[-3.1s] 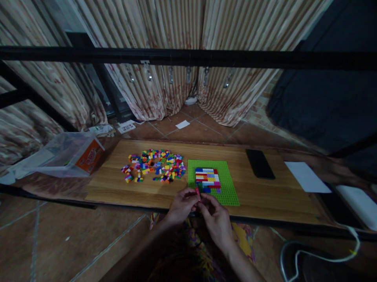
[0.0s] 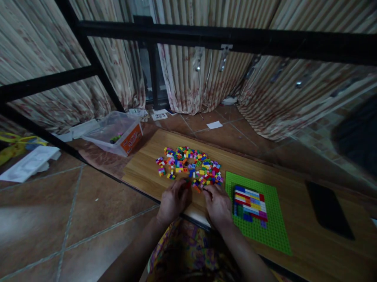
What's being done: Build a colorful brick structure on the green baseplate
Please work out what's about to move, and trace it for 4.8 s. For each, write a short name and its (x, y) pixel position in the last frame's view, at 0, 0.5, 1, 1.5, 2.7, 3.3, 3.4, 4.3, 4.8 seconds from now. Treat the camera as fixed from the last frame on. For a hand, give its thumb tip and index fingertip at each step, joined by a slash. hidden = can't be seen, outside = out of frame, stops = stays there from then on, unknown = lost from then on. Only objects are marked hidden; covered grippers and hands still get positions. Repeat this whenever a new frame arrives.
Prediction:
small dark blue brick: (202, 189) (238, 216) (247, 211) (247, 211) hidden hidden hidden hidden hidden
small purple brick: hidden hidden hidden hidden hidden hidden hidden (201, 184) (225, 196)
left hand: (187, 190)/(188, 183) (188, 190)/(188, 184) (188, 188)/(188, 184) (189, 188)/(188, 183) (188, 187)/(188, 183) (183, 189)/(187, 184) (178, 187)/(182, 182) (174, 186)/(177, 181) (175, 185)/(176, 180)
right hand: (206, 190)/(203, 190) (244, 220)/(238, 215) (252, 215)/(247, 209) (253, 215)/(250, 210) (276, 234)/(266, 215) (243, 234)/(237, 224) (229, 222)/(223, 215) (203, 187)/(200, 186) (229, 205)/(223, 202)

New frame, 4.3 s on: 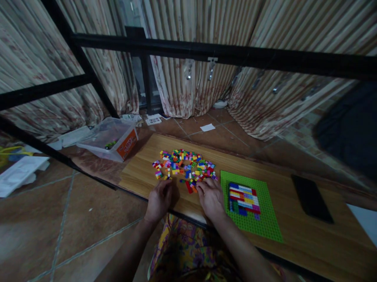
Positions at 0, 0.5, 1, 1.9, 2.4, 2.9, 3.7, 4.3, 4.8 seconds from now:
long red brick: (188, 187) (188, 187) (188, 187) (188, 187) (188, 187) (188, 187) (188, 185) (223, 207) (235, 221)
small purple brick: (196, 183) (219, 193) (246, 205) (247, 204) (245, 203) hidden hidden hidden hidden
left hand: (170, 187)/(173, 183) (171, 186)/(172, 182) (171, 185)/(171, 181) (172, 185)/(171, 181) (172, 186)/(172, 181) (174, 187)/(175, 182) (178, 190)/(180, 185) (223, 206)/(221, 201) (232, 219)/(232, 219)
right hand: (199, 186)/(195, 186) (223, 201)/(218, 199) (249, 208)/(245, 206) (249, 204)/(249, 202) (247, 204)/(247, 203) (248, 204)/(248, 201) (193, 190)/(192, 191) (228, 217)/(226, 215) (244, 232)/(237, 224)

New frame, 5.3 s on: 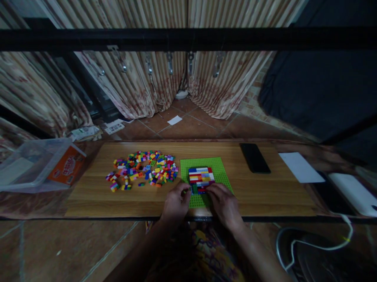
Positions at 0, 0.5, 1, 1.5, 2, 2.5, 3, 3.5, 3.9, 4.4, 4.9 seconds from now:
small orange brick: hidden hidden hidden (140, 176) (140, 176) (140, 176) (139, 178) (145, 202) (194, 208) (199, 206) (163, 202)
left hand: (189, 192)/(191, 188) (196, 189)/(190, 186) (196, 189)/(193, 187) (161, 196)/(162, 196) (135, 199)/(139, 196) (134, 199)/(138, 195) (118, 193)/(119, 187) (121, 192)/(120, 186) (127, 194)/(126, 190) (141, 196)/(141, 191) (144, 200)/(145, 194)
right hand: (210, 191)/(205, 190) (210, 192)/(204, 188) (213, 197)/(206, 188) (218, 212)/(211, 206) (169, 204)/(164, 203) (158, 187)/(156, 188) (140, 180)/(137, 176) (144, 203)/(140, 202) (196, 210)/(194, 204) (201, 207)/(197, 203) (166, 201)/(164, 200)

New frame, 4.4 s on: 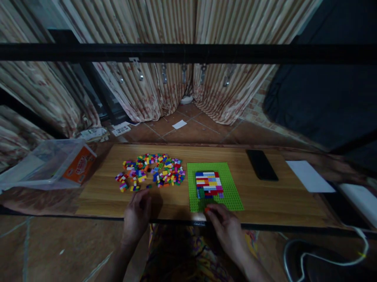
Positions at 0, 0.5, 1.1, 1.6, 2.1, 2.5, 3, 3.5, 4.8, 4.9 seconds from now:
small orange brick: (207, 210) (171, 204) (222, 193) stops
left hand: (150, 198)/(149, 192) (152, 201)/(153, 195) (195, 205)/(198, 194) (216, 211)/(220, 196) (216, 209)/(221, 196) (215, 210)/(222, 197) (163, 198)/(165, 186) (144, 195)/(147, 186) (147, 193)/(149, 191) (147, 194)/(149, 191)
right hand: (209, 211)/(205, 207) (175, 203)/(172, 202) (224, 193)/(223, 193) (225, 192)/(223, 193) (223, 190)/(222, 193) (223, 190)/(222, 193) (226, 192)/(223, 192) (173, 191)/(168, 191) (165, 176)/(161, 178) (168, 175)/(164, 175)

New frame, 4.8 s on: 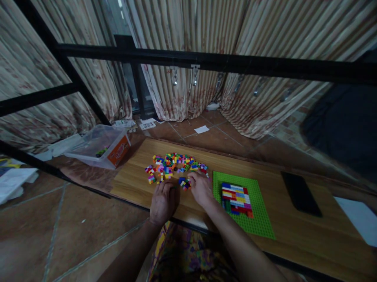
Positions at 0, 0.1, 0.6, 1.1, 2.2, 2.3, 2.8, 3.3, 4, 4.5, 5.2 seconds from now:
small teal brick: hidden (194, 177) (183, 191) (217, 223) (247, 211) (247, 211) hidden hidden hidden hidden hidden
small dark green brick: hidden hidden hidden hidden hidden hidden hidden hidden hidden (202, 190) (209, 219)
left hand: (173, 190)/(175, 188) (173, 190)/(175, 188) (182, 196)/(183, 195) (202, 220)/(202, 222) (199, 214)/(200, 213) (198, 214)/(199, 214) (199, 215)/(200, 214) (199, 215)/(200, 214) (180, 194)/(182, 191) (179, 189)/(183, 184) (210, 217)/(206, 226)
right hand: (191, 178)/(187, 178) (196, 177)/(191, 177) (183, 194)/(181, 193) (220, 225)/(217, 222) (249, 211)/(245, 212) (248, 210)/(247, 212) (252, 208)/(250, 206) (248, 209)/(248, 207) (230, 204)/(227, 202) (204, 192)/(204, 192) (212, 221)/(208, 224)

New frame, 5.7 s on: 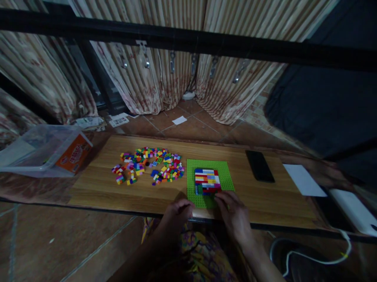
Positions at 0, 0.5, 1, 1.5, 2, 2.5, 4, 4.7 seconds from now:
tiny brick: hidden hidden hidden hidden hidden (163, 181) (201, 193) (198, 183)
left hand: (193, 207)/(195, 211) (188, 206)/(189, 209) (188, 208)/(190, 209) (179, 204)/(182, 204) (150, 191)/(154, 186) (151, 190)/(153, 186) (184, 204)/(184, 205) (194, 184)/(196, 184)
right hand: (218, 199)/(213, 197) (219, 194)/(216, 193) (220, 197)/(215, 195) (220, 200)/(216, 195) (184, 198)/(180, 193) (163, 185)/(161, 187) (202, 195)/(200, 195) (201, 183)/(200, 184)

